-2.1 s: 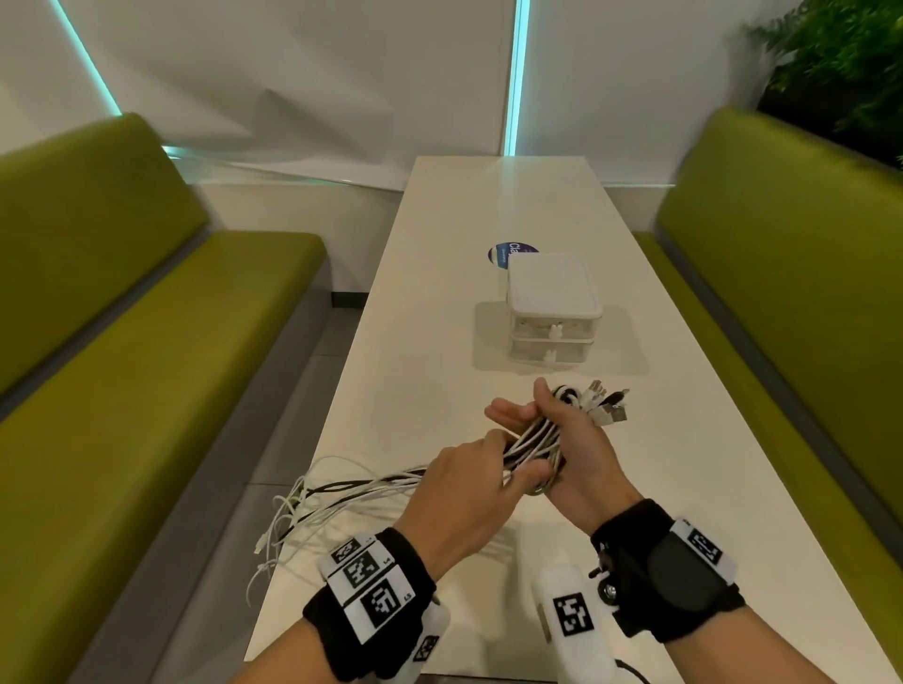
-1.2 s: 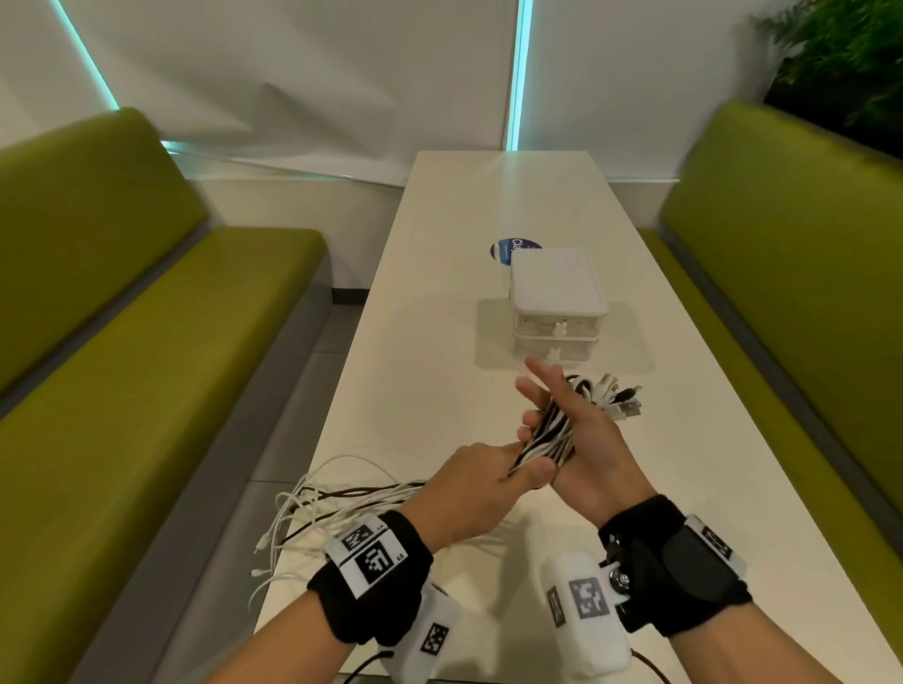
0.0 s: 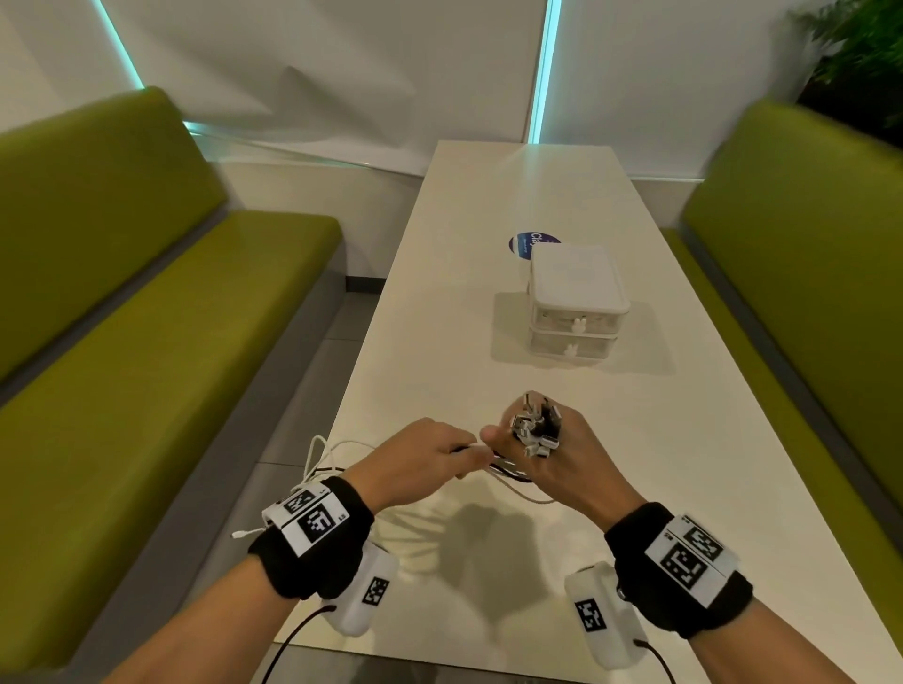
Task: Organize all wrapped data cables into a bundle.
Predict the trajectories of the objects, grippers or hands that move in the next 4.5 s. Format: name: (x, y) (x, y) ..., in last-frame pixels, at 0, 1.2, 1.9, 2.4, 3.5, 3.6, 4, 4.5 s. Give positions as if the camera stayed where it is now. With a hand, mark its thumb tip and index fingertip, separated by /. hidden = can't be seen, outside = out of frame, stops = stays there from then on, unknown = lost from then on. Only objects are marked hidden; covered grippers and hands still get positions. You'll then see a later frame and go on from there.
bundle of black and white data cables: (532, 440) (526, 455) (544, 439) (550, 461) (575, 438) (572, 436) (544, 441) (564, 437)
left hand: (497, 449)/(458, 477) (498, 445)/(489, 475) (491, 418)/(479, 428) (492, 414)/(460, 433) (502, 389)/(505, 409) (496, 397)/(497, 432) (531, 433)/(507, 469) (555, 430)/(544, 472)
right hand: (481, 432)/(510, 443) (523, 468)/(504, 482) (491, 437)/(520, 474) (508, 405)/(531, 452) (546, 377)/(537, 405) (549, 368)/(549, 409) (542, 376)/(509, 368) (534, 389)/(540, 416)

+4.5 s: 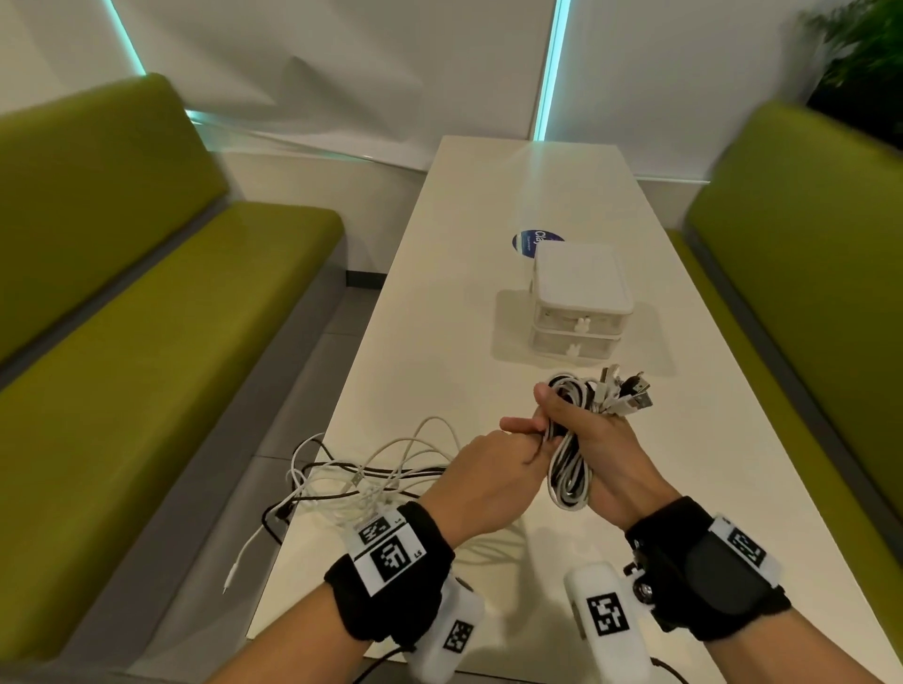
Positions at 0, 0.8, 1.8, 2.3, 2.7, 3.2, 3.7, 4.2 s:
bundle of black and white data cables: (567, 440) (560, 428) (560, 443) (569, 408) (514, 387) (435, 377) (440, 366) (439, 364)
left hand: (558, 433)/(546, 475) (564, 437)/(530, 496) (547, 522)/(498, 516) (451, 493)/(419, 485) (294, 396)/(292, 400) (253, 448)/(222, 467) (248, 516)/(241, 474) (339, 459)/(337, 439)
right hand: (538, 389)/(543, 418) (549, 358)/(555, 393) (542, 368)/(562, 406) (522, 368)/(553, 391) (464, 348)/(499, 375) (375, 364)/(408, 380) (372, 355)/(412, 364) (378, 355)/(418, 366)

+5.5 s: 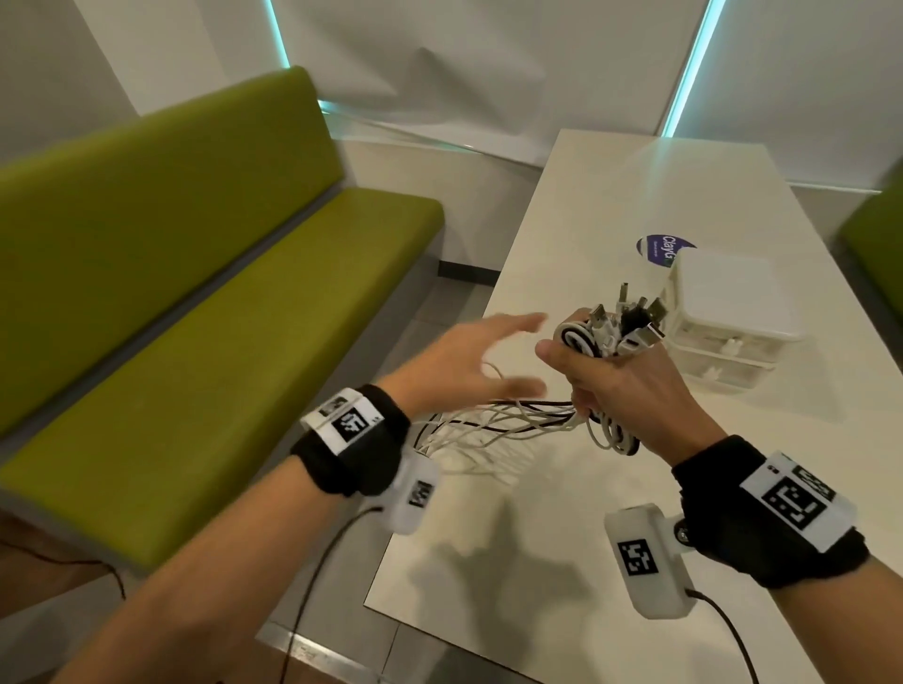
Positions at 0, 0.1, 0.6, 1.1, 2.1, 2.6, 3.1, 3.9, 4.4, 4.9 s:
bundle of black and white data cables: (600, 369) (618, 372) (701, 409) (703, 416) (679, 478) (689, 492) (682, 485) (680, 477) (731, 459) (717, 478)
left hand: (549, 389)/(553, 331) (610, 446)/(611, 404) (632, 491)/(572, 486) (659, 480)/(605, 462) (633, 484)/(595, 459) (624, 448)/(580, 443) (654, 447)/(601, 446) (611, 451)/(593, 450) (632, 442)/(588, 449) (655, 416)/(633, 472)
right hand: (542, 340)/(573, 366) (557, 340)/(589, 369) (638, 380)/(685, 410) (658, 392)/(690, 413) (634, 499)/(635, 472) (656, 499)/(638, 467) (620, 468)/(636, 480) (659, 484)/(649, 481) (654, 441)/(687, 457) (670, 405)/(686, 445)

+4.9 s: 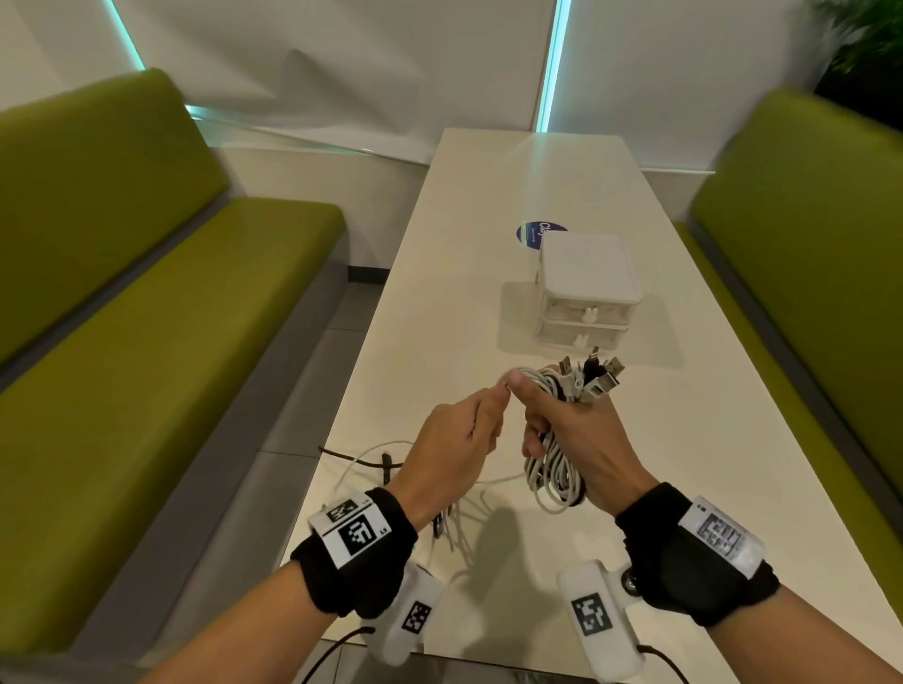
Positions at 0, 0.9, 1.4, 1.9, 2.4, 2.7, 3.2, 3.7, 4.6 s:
bundle of black and white data cables: (557, 430) (536, 429) (521, 415) (534, 415) (537, 425) (532, 411) (532, 412) (527, 404) (556, 420)
left hand: (503, 384)/(494, 439) (518, 393)/(512, 433) (554, 471)/(538, 408) (554, 468)/(554, 442) (552, 477)/(553, 444) (552, 459)/(546, 414) (547, 485)/(528, 477) (546, 473)/(532, 450) (444, 476)/(402, 472)
right hand: (512, 372)/(529, 406) (499, 384)/(489, 377) (510, 363)/(498, 382) (521, 386)/(500, 343) (510, 425)/(519, 414) (504, 397)/(514, 389) (509, 385)/(526, 380) (489, 369)/(501, 374) (520, 415)/(530, 408)

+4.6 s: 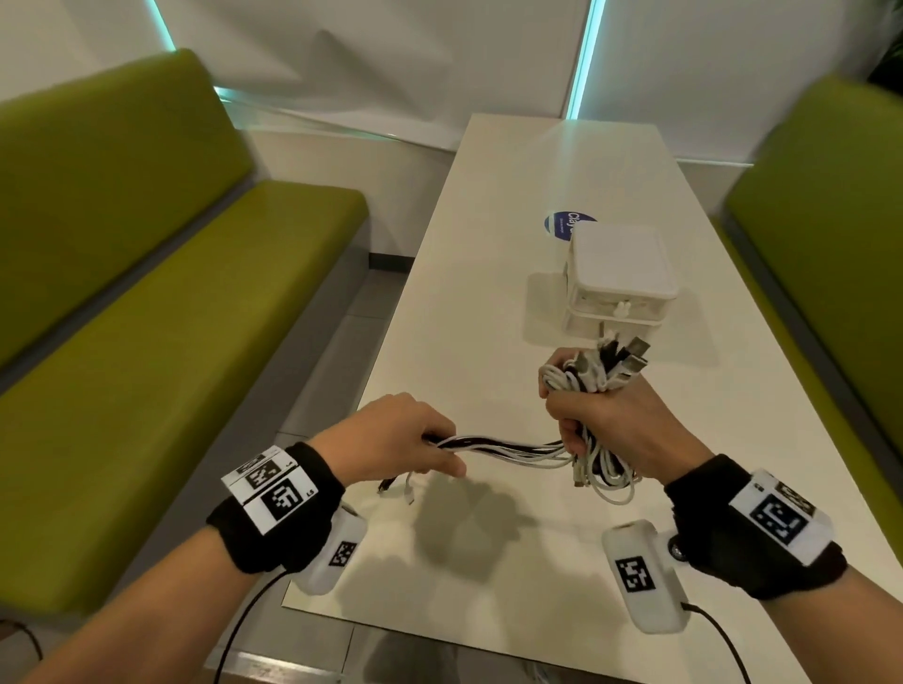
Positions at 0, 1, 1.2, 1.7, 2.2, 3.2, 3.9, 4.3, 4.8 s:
bundle of black and white data cables: (590, 416) (567, 461) (566, 462) (565, 437) (575, 426) (572, 416) (566, 409) (551, 397) (558, 407)
left hand: (471, 467)/(428, 461) (512, 422)/(484, 441) (516, 423)/(471, 428) (519, 427)/(484, 435) (516, 380)/(487, 422) (478, 337)/(495, 332) (478, 373)/(470, 402) (504, 346)/(523, 378) (586, 394)/(552, 404)
right hand: (553, 409)/(563, 403) (518, 441)/(521, 444) (516, 452)/(516, 440) (517, 445)/(507, 414) (529, 401)/(538, 392) (537, 393)/(541, 383) (521, 391)/(524, 377) (518, 343)/(519, 353) (518, 372)/(518, 375)

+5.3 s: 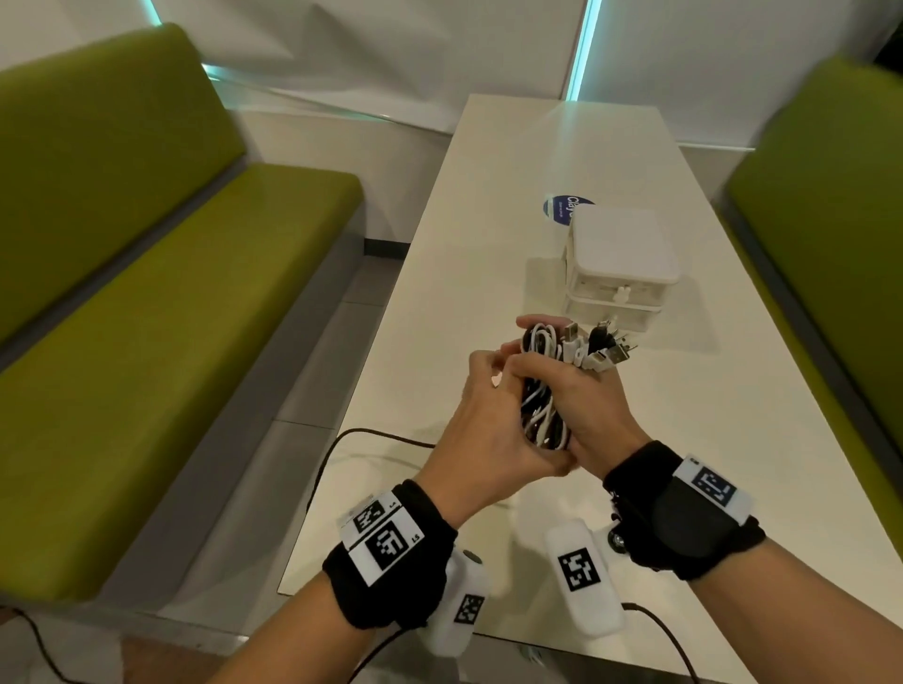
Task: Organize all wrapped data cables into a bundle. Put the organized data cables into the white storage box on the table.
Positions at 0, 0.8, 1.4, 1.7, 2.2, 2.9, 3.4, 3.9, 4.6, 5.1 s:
bundle of black and white data cables: (550, 384) (551, 367) (555, 370) (557, 370) (551, 377) (526, 387) (519, 412) (550, 406) (562, 408) (588, 406)
left hand: (577, 460)/(541, 361) (560, 429)/(547, 386) (565, 437)/(562, 404) (558, 440)/(558, 406) (550, 450)/(550, 433) (413, 459)/(420, 433) (444, 392)/(448, 405) (476, 363)/(504, 345) (535, 366)/(535, 350) (550, 380)/(571, 375)
right hand: (512, 368)/(516, 329) (516, 350)/(524, 307) (519, 358)/(521, 345) (515, 355)/(516, 362) (517, 378)/(529, 375) (498, 382)/(513, 388) (482, 411)/(499, 411) (518, 392)/(537, 397) (533, 371)/(538, 348) (546, 391)/(548, 376)

